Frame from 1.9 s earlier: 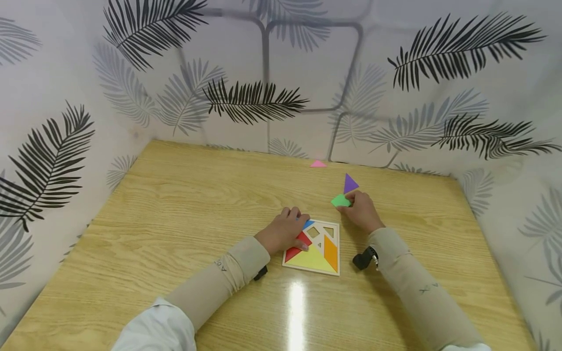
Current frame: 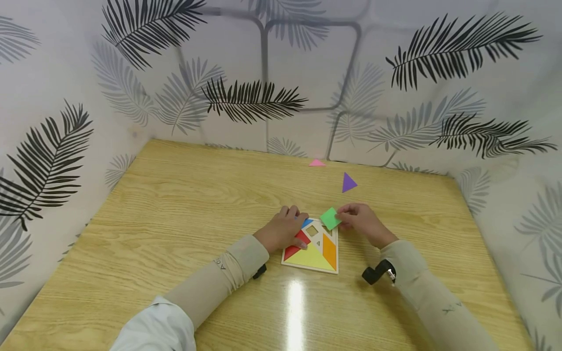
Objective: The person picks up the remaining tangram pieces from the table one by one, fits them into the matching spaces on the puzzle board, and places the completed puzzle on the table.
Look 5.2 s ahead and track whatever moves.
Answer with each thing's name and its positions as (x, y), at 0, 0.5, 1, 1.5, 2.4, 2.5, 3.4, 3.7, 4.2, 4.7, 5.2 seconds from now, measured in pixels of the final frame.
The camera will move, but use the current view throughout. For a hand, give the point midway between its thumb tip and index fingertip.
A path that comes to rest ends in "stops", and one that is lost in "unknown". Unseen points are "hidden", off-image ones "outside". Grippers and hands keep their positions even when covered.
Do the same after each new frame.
green square tangram piece: (330, 218) (326, 222) (321, 225) (316, 229) stops
right hand: (333, 212) (328, 215) (325, 217) (320, 220) (317, 223) (317, 223) (315, 228) stops

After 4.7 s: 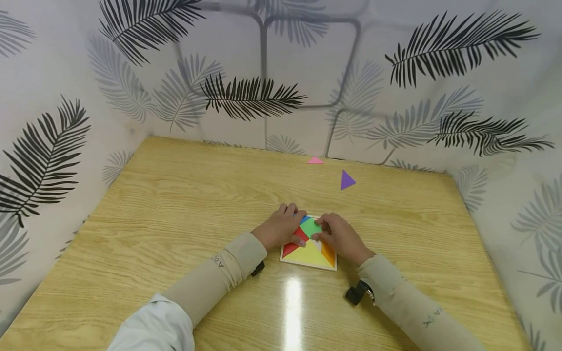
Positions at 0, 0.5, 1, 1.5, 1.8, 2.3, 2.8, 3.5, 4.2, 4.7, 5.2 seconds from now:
right hand: (313, 226) (313, 227) (313, 226) (316, 214) (319, 201) (323, 179) (320, 168) (319, 164) (313, 163) stops

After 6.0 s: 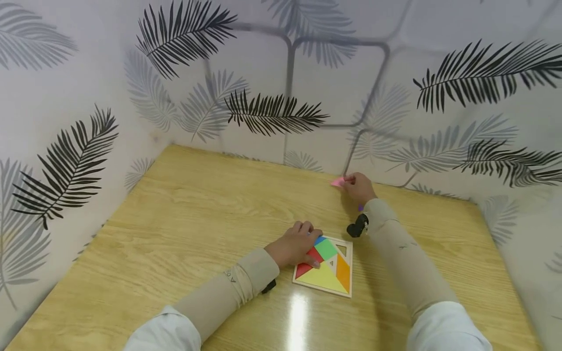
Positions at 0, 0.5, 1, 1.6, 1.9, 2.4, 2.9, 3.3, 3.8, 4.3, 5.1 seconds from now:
small pink triangle tangram piece: (339, 182) (342, 190) (342, 210) (344, 231) (338, 245) (334, 257) (333, 263) (333, 264) stops
right hand: (340, 181) (341, 188) (341, 204) (340, 222) (333, 233) (328, 245) (327, 250) stops

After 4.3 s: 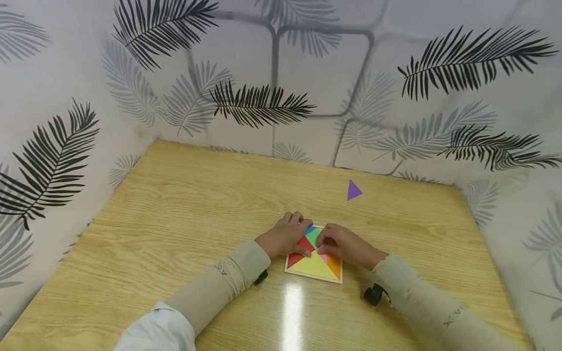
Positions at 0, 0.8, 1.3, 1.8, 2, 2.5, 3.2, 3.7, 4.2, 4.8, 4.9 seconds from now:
right hand: (317, 243) (317, 242) (317, 242) (335, 211) (344, 201) (354, 192) (350, 191) (347, 190) stops

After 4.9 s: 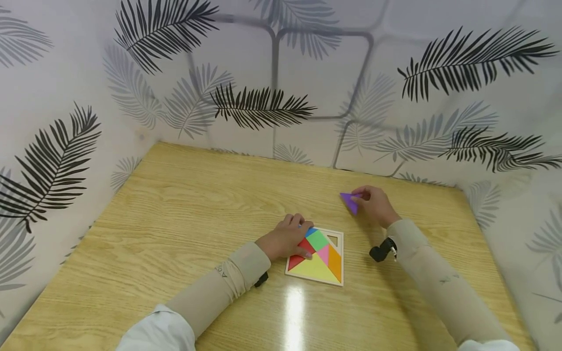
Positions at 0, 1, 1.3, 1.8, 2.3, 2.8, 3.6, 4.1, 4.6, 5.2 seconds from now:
purple triangle tangram piece: (350, 201) (337, 220) (337, 225) (334, 232) (333, 235) (334, 237) (334, 238) (327, 247) (334, 238) (334, 238)
right hand: (347, 195) (335, 214) (334, 218) (332, 223) (330, 227) (332, 229) (332, 229) (326, 235) (333, 231) (332, 231)

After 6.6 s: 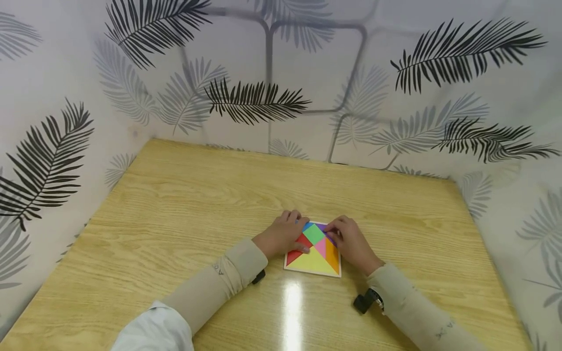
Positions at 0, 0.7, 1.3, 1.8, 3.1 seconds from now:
green square tangram piece: (313, 234) (313, 234) (313, 234) (317, 236) (320, 209)
small pink triangle tangram piece: (321, 247) (321, 247) (321, 247) (322, 248) (325, 218)
purple triangle tangram piece: (328, 230) (331, 231) (331, 231) (334, 233) (335, 207)
wooden tangram puzzle board: (313, 249) (313, 249) (314, 249) (316, 249) (318, 219)
left hand: (309, 230) (307, 240) (307, 250) (309, 256) (309, 229)
right hand: (324, 228) (319, 243) (318, 256) (321, 258) (321, 229)

